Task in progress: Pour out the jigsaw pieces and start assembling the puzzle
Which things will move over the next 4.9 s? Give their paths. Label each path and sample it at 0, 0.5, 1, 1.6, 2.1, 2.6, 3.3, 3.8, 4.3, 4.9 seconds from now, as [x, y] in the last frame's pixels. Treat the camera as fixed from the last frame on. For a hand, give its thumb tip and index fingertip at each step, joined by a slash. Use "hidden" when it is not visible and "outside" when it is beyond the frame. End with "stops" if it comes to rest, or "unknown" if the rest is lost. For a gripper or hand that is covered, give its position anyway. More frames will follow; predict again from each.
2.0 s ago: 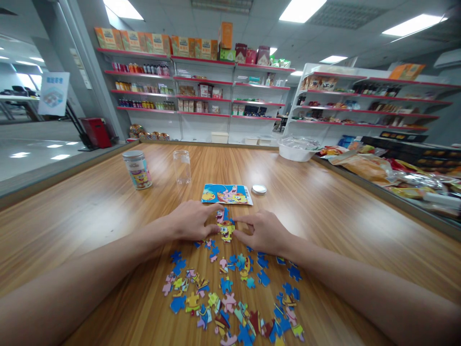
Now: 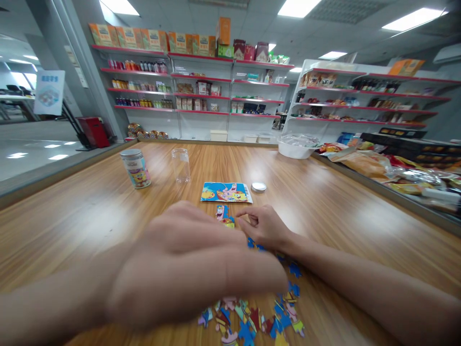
yellow-green jigsaw piece: [214, 297] [214, 297] [214, 297] [227, 246] [231, 229] [232, 230] [231, 232] stops
left hand: [217, 246]/[250, 241] [214, 221]/[219, 222] [216, 225]/[222, 226] [216, 223]/[223, 224] [210, 229]/[227, 233] [210, 229]/[227, 234] [211, 228]/[228, 234] [210, 229]/[228, 234] [210, 228]/[228, 234] [210, 218]/[222, 221]
right hand: [241, 222]/[236, 220] [240, 225]/[237, 228] [217, 311]/[212, 290] [229, 245]/[232, 250] [241, 230]/[237, 231] [242, 226]/[237, 227] [242, 236]/[236, 238] [243, 238]/[236, 241] [244, 238]/[236, 241] [241, 232]/[235, 235]

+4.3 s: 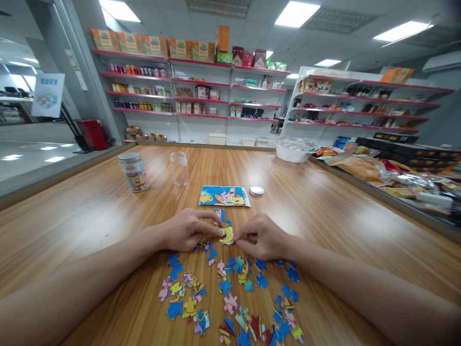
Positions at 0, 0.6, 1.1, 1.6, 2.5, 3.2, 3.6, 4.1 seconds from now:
left hand: [208, 233]/[226, 238] [208, 222]/[220, 225] [210, 228]/[221, 233] [211, 232]/[204, 235] [207, 250]/[215, 245] [205, 243]/[209, 238] [205, 240]/[205, 241] [207, 241]/[209, 249]
right hand: [242, 242]/[234, 245] [239, 236]/[233, 239] [239, 237]/[232, 241] [239, 236]/[234, 240] [240, 237]/[235, 241] [239, 237]/[235, 241] [240, 237]/[235, 241] [236, 233]/[240, 235]

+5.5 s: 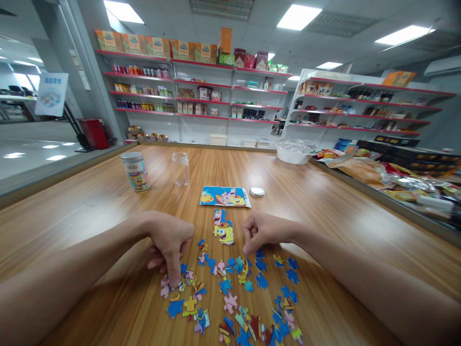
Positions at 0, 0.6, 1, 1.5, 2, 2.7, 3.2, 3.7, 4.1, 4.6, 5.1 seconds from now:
yellow and white jigsaw piece: [175, 286] [176, 279] [165, 258] [192, 225] [207, 231] [213, 231] [215, 234] [216, 235] [218, 240] stops
pink jigsaw piece: [165, 287] [163, 284] [153, 288] stops
left hand: [174, 295]/[163, 273] [169, 284]/[166, 257] [164, 258]/[164, 249] [195, 223]/[195, 220] [208, 237]/[204, 232] [211, 236]/[211, 229] [213, 239]/[213, 238] [212, 237]/[214, 240] [212, 240]/[218, 242] [212, 243]/[217, 245] [212, 245]/[218, 249]
right hand: [244, 259]/[256, 246] [244, 258]/[255, 247] [244, 258]/[254, 247] [243, 258]/[254, 246] [242, 255]/[255, 244] [235, 232]/[228, 230] [235, 232]/[228, 230] [234, 239]/[225, 234] [228, 248]/[227, 235] stops

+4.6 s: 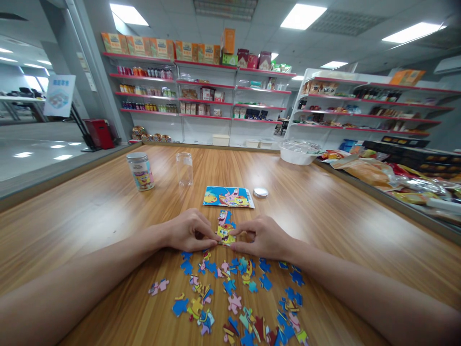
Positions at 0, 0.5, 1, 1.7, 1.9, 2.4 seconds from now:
left hand: [216, 243]/[221, 245] [216, 246]/[222, 249] [216, 245]/[222, 247] [209, 237]/[222, 242] stops

